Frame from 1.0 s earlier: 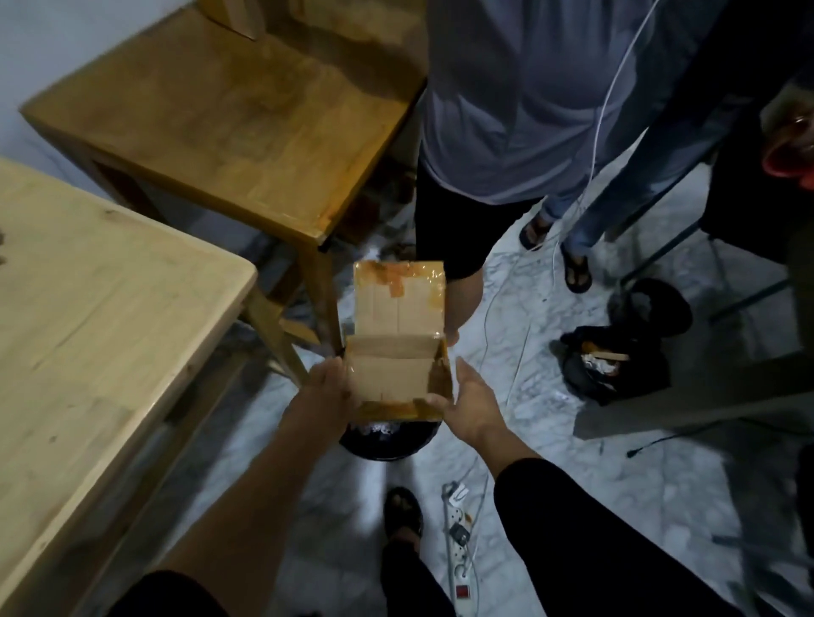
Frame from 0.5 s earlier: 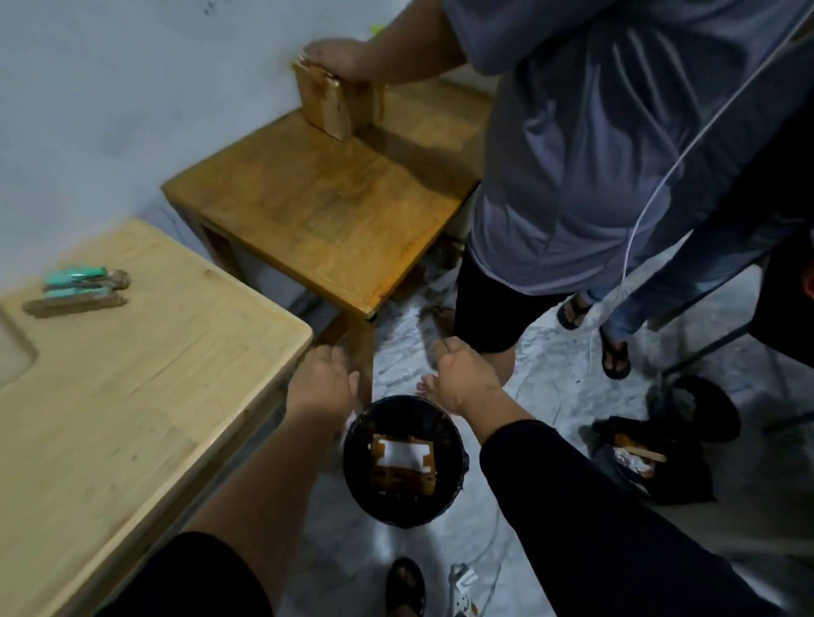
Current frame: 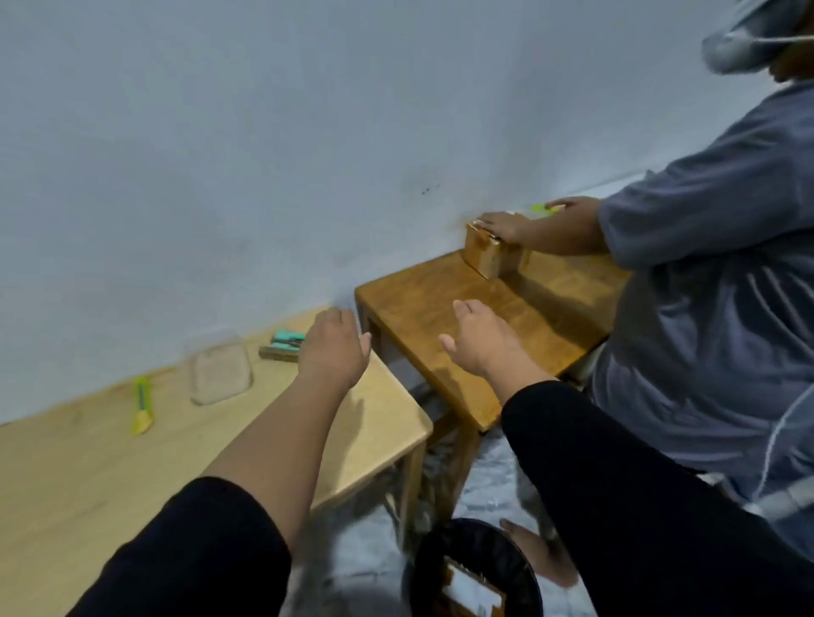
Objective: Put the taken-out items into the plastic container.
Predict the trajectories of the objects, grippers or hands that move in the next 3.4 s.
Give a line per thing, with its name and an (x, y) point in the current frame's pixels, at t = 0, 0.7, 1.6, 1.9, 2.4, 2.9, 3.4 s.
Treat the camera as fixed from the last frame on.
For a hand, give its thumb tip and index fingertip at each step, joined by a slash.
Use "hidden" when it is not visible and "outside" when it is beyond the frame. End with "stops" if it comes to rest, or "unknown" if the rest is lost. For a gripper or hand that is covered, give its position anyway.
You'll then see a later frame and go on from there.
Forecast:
bundle of teal and brown tools: (282, 346) (282, 346) (287, 347) (283, 337) (286, 338) (290, 335) (231, 340)
left hand: (367, 330)/(347, 318) (198, 346)/(173, 343) (235, 386)/(188, 372) (235, 381)/(188, 364) stops
right hand: (441, 331)/(458, 294) (280, 334)/(296, 308) (287, 358)/(302, 336) (282, 351)/(300, 332) (288, 350)/(302, 332) (292, 344)/(308, 323) (233, 349)/(249, 325)

